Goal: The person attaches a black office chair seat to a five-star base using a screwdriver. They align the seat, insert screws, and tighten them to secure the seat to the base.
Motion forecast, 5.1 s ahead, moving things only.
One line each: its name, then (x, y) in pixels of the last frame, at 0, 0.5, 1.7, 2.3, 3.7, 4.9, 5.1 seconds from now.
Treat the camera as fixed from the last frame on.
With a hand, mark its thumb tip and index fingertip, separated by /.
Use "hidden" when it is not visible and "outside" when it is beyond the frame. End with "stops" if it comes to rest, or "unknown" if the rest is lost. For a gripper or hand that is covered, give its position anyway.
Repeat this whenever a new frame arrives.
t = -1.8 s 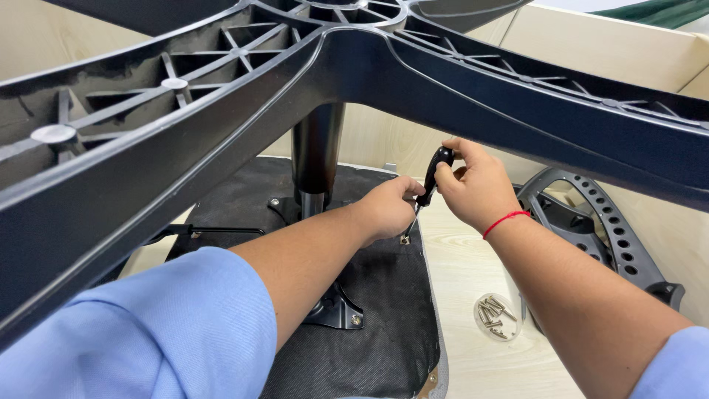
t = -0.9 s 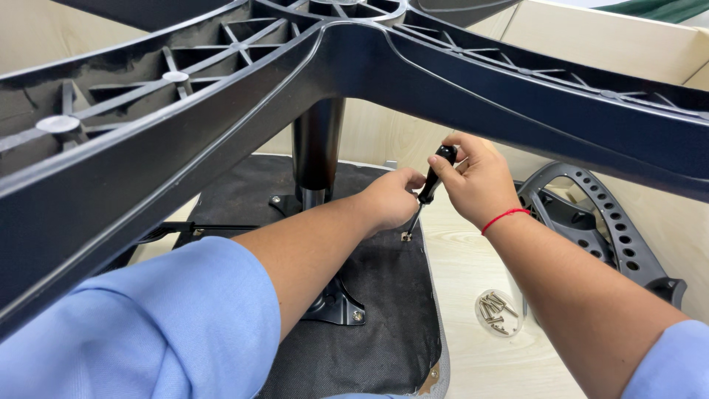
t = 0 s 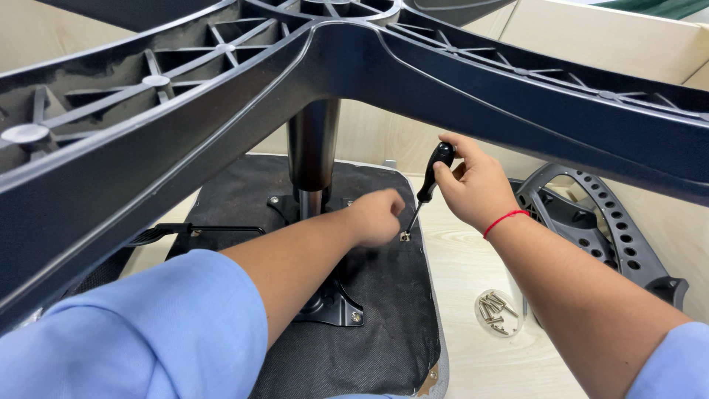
left hand: (391, 225)/(401, 209) (352, 280)/(382, 268) (362, 279)/(389, 253) stops
right hand: (438, 166)/(442, 136) (437, 165)/(444, 153) (450, 161)/(452, 143) (435, 155)/(447, 143) (451, 157)/(449, 144) (430, 154)/(444, 145) (453, 157)/(449, 144)

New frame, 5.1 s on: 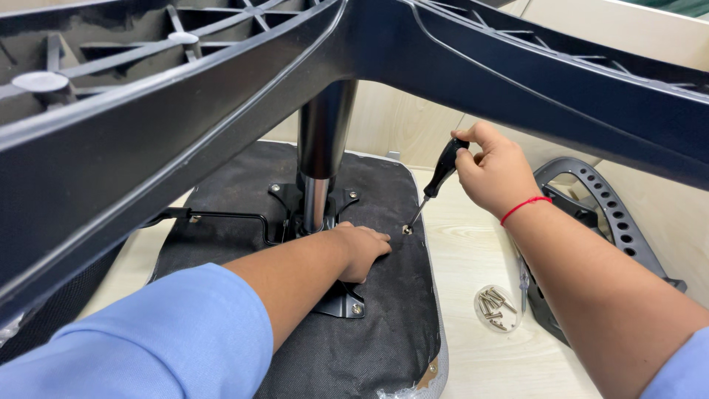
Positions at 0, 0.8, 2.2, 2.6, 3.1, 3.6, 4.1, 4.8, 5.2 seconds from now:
right hand: (460, 154)/(456, 141) (445, 154)/(446, 144) (453, 141)/(457, 134) (455, 140)/(457, 140) (445, 150)/(472, 160) (455, 134)/(462, 133) (447, 150)/(466, 154) (446, 146)/(459, 149) (444, 147)/(470, 156)

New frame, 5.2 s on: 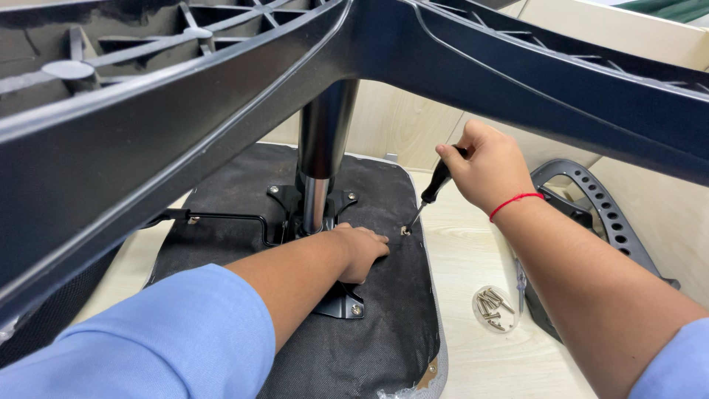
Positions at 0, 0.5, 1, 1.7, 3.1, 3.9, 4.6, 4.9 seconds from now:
right hand: (444, 152)/(469, 162) (454, 146)/(459, 144) (447, 146)/(453, 141) (445, 152)/(461, 143) (445, 157)/(470, 161) (452, 145)/(463, 152) (449, 156)/(466, 150) (449, 152)/(460, 143)

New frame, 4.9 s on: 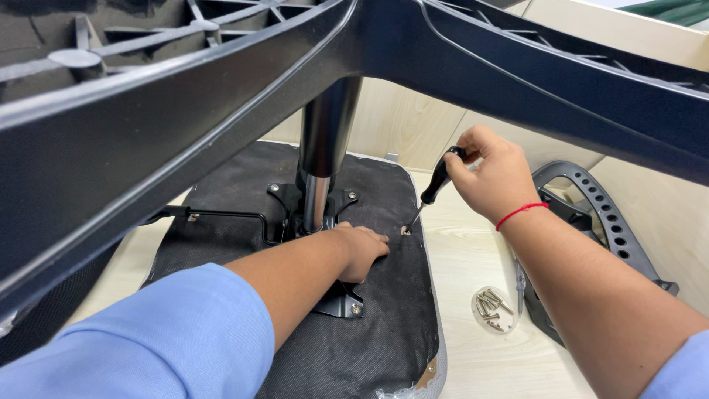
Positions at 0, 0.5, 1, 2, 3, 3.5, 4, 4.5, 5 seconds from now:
black-handled screwdriver: (433, 188) (434, 189) (436, 192) (438, 194) (443, 192) (438, 192) (439, 198) (446, 201) (456, 194)
left hand: (356, 280)/(387, 254) (356, 279)/(387, 253) (357, 279)/(388, 254) (358, 279)/(390, 257) (445, 194)/(442, 161) (443, 198)/(440, 168) (440, 200)/(442, 170) (440, 204)/(444, 182) (404, 218)/(404, 198)
right hand: (448, 156)/(459, 147) (448, 158)/(460, 154) (451, 164)/(463, 163) (459, 164)/(461, 149) (461, 168)/(465, 160) (456, 171)/(457, 161) (455, 173)/(458, 165) (457, 181)/(469, 176) (475, 169)/(490, 175)

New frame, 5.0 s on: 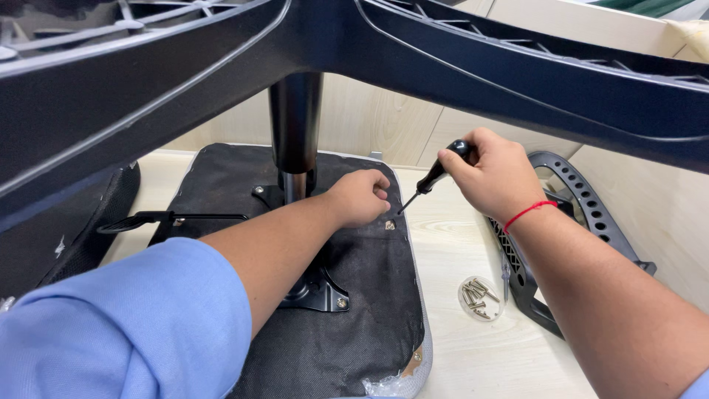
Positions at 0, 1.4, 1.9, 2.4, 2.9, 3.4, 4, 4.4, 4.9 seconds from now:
black-handled screwdriver: (429, 181) (422, 309) (369, 322) (368, 354) (370, 354) (373, 310) (464, 291) (459, 293) (446, 282)
small clear dish of screws: (481, 298) (481, 298) (481, 298) (481, 298) (481, 298) (481, 298) (461, 300) (454, 299) (439, 291)
gray-edged chair seat with five-star base: (294, 255) (272, 265) (270, 274) (274, 272) (279, 275) (281, 268) (283, 273) (278, 272) (276, 274)
left hand: (384, 207)/(384, 188) (182, 311)/(141, 281) (170, 328)/(115, 285) (176, 330)/(122, 274) (175, 334)/(122, 279) (181, 334)/(133, 283) (181, 339)/(137, 292) (177, 338)/(127, 290) (177, 342)/(128, 288)
right hand: (444, 155)/(461, 160) (455, 264)/(441, 279) (350, 350)/(360, 308) outside/(344, 339) outside/(347, 339) (362, 337)/(372, 307) (437, 309)/(472, 314) (440, 310)/(469, 303) (426, 307)/(451, 299)

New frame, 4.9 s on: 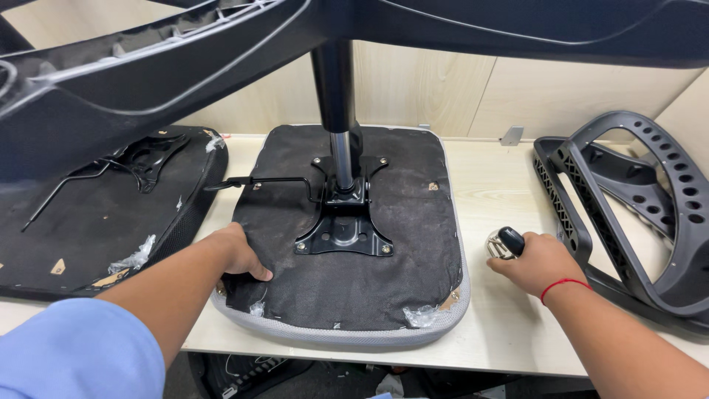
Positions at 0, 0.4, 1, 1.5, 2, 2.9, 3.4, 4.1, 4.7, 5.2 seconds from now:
black-handled screwdriver: (514, 243) (467, 237) (382, 244) (329, 246) (264, 240) (240, 247) (218, 238) (255, 235) (239, 226) (166, 210)
small clear dish of screws: (502, 246) (445, 242) (348, 248) (289, 253) (212, 244) (190, 243) (164, 232) (212, 229) (222, 239) (230, 247)
gray-edged chair seat with five-star base: (345, 226) (330, 225) (317, 211) (312, 223) stops
left hand: (270, 280)/(234, 239) (263, 283)/(229, 240) (247, 281)/(230, 229) (225, 261)/(225, 242) (91, 196)/(85, 182) (81, 191)/(87, 212) (96, 177)/(107, 201) (97, 182)/(108, 195) (91, 192)/(108, 173) (82, 203)/(105, 177)
right hand: (490, 265)/(520, 260) (444, 261)/(465, 255) (359, 268)/(385, 261) (305, 276)/(332, 255) (239, 270)/(270, 246) (211, 269)/(250, 253) (189, 257)/(224, 245) (230, 252)/(261, 250) (224, 235)/(245, 234) (145, 225)/(175, 201)

